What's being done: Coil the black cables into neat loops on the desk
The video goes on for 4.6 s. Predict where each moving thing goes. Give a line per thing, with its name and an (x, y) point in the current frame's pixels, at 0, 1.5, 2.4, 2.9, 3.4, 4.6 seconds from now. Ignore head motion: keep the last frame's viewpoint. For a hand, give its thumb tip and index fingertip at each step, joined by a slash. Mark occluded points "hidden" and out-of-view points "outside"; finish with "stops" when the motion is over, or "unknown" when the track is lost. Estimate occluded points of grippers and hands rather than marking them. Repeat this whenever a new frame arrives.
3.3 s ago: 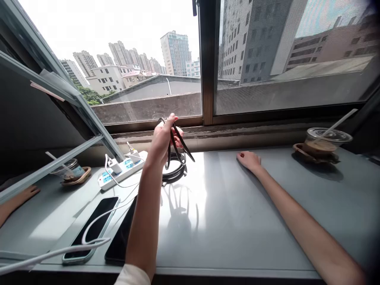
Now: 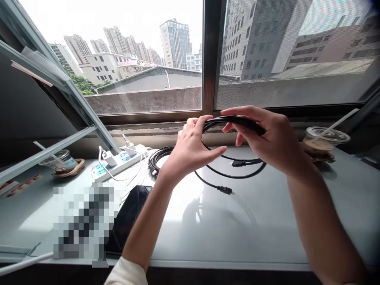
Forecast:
black cable: (230, 146) (244, 137) (231, 127) (258, 136) (260, 133) (229, 142)
left hand: (226, 143)/(215, 117) (240, 146)/(243, 168) (205, 119)/(211, 120) (248, 129)/(238, 133) (248, 129)/(239, 138) (238, 122)/(225, 127)
right hand: (234, 125)/(222, 115) (255, 130)/(257, 116) (238, 113)/(249, 87) (258, 109)/(259, 93) (263, 106)/(267, 93) (233, 127)/(246, 141)

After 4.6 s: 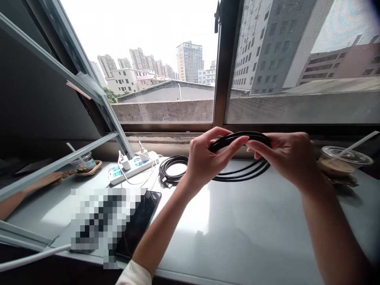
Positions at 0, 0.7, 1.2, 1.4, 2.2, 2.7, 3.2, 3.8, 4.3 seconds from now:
black cable: (240, 156) (218, 166) (226, 170) (224, 175) stops
left hand: (250, 140)/(237, 143) (222, 135)/(201, 150) (218, 155)/(208, 159) (217, 159)/(208, 158) (222, 256)/(211, 215) (222, 251)/(214, 207) (225, 255)/(221, 214) (208, 229)/(204, 202) (203, 228)/(207, 220)
right hand: (245, 143)/(257, 156) (223, 150)/(218, 137) (224, 151)/(224, 156) (225, 160)/(226, 163) (249, 224)/(244, 194) (260, 238)/(256, 207) (250, 174)/(246, 163) (259, 168)/(255, 164) (278, 165)/(276, 175)

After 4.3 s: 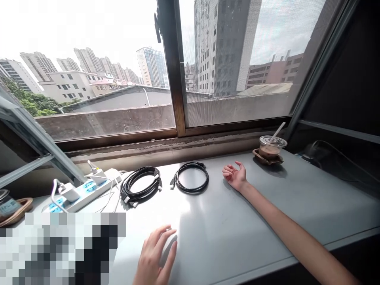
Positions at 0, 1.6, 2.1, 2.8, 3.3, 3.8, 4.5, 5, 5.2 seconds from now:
black cable: (141, 184) (141, 184) (139, 185) (137, 170) (100, 198) hidden (164, 138) (170, 148) (159, 151)
left hand: (173, 245)/(177, 234) (132, 133)/(139, 142) (155, 165)/(153, 177) (131, 148)/(129, 151) (113, 130)/(120, 139) (91, 117)/(123, 127) (128, 127)/(123, 133) (177, 141)/(172, 138) (152, 136)/(152, 137)
right hand: (233, 160)/(233, 169) (229, 164)/(231, 173) (225, 164)/(229, 173) (220, 166)/(226, 173) (207, 173)/(213, 182) (142, 182)/(143, 151) (180, 129)/(186, 134) (177, 137)/(179, 140) (174, 138)/(172, 140)

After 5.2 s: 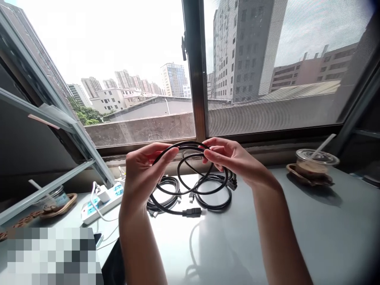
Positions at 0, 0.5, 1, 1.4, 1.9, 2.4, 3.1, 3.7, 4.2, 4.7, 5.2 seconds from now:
black cable: (191, 174) (191, 161) (195, 166) (202, 162) (215, 176) (209, 188) (215, 168) (207, 172) (203, 177) (227, 168) (227, 164)
left hand: (181, 153)/(180, 153) (149, 150)/(163, 151) (181, 180)/(175, 184) (194, 183)/(160, 193) (198, 212)/(200, 220) (217, 190)/(203, 198) (183, 149)/(181, 159) (187, 145)/(193, 152) (174, 144)/(164, 176) (209, 187)/(203, 189) (165, 146)/(172, 174)
right hand: (202, 155)/(197, 154) (215, 129)/(192, 141) (203, 143)/(202, 126) (219, 132)/(221, 119) (234, 133)/(237, 128) (213, 139)/(204, 136) (291, 141)/(277, 130) (208, 145)/(206, 170) (213, 163)/(216, 168) (242, 120)/(231, 131) (276, 113)/(259, 126)

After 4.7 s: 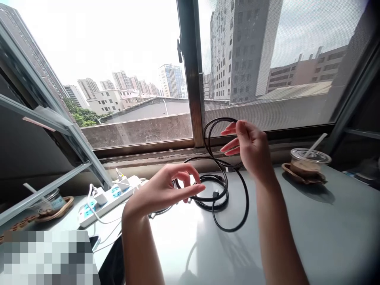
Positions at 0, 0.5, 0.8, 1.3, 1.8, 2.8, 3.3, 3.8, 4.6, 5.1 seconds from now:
black cable: (221, 168) (219, 164) (213, 151) (225, 182) (221, 180) (208, 167) (205, 182) (203, 184) (209, 168) (221, 184)
left hand: (204, 187)/(198, 189) (160, 148)/(168, 174) (138, 147)/(147, 173) (231, 173)/(233, 170) (214, 166)/(223, 170) (161, 160)/(159, 152) (200, 189)/(188, 184) (196, 164)/(177, 185) (148, 142)/(139, 176) (209, 150)/(190, 178)
right hand: (236, 121)/(226, 132) (267, 114)/(252, 127) (290, 108)/(268, 126) (255, 117)/(230, 136) (244, 121)/(225, 132) (262, 118)/(249, 127) (221, 129)/(212, 138) (216, 135)/(213, 142) (240, 128)/(234, 135) (199, 150)/(199, 156)

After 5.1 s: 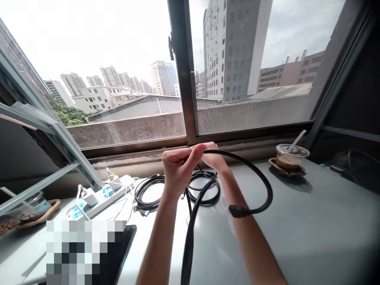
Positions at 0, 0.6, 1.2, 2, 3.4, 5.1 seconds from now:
black cable: (211, 178) (200, 172) (205, 174) (195, 181) (187, 147) (210, 212)
left hand: (197, 146)/(180, 173) (177, 155)/(161, 176) (186, 150)/(169, 169) (191, 150)/(170, 163) (111, 140)/(119, 164) (88, 258)/(110, 245)
right hand: (191, 148)/(190, 154) (229, 136)/(230, 132) (231, 138)/(233, 135) (195, 168)/(205, 177) (235, 140)/(233, 146) (274, 136)/(243, 148)

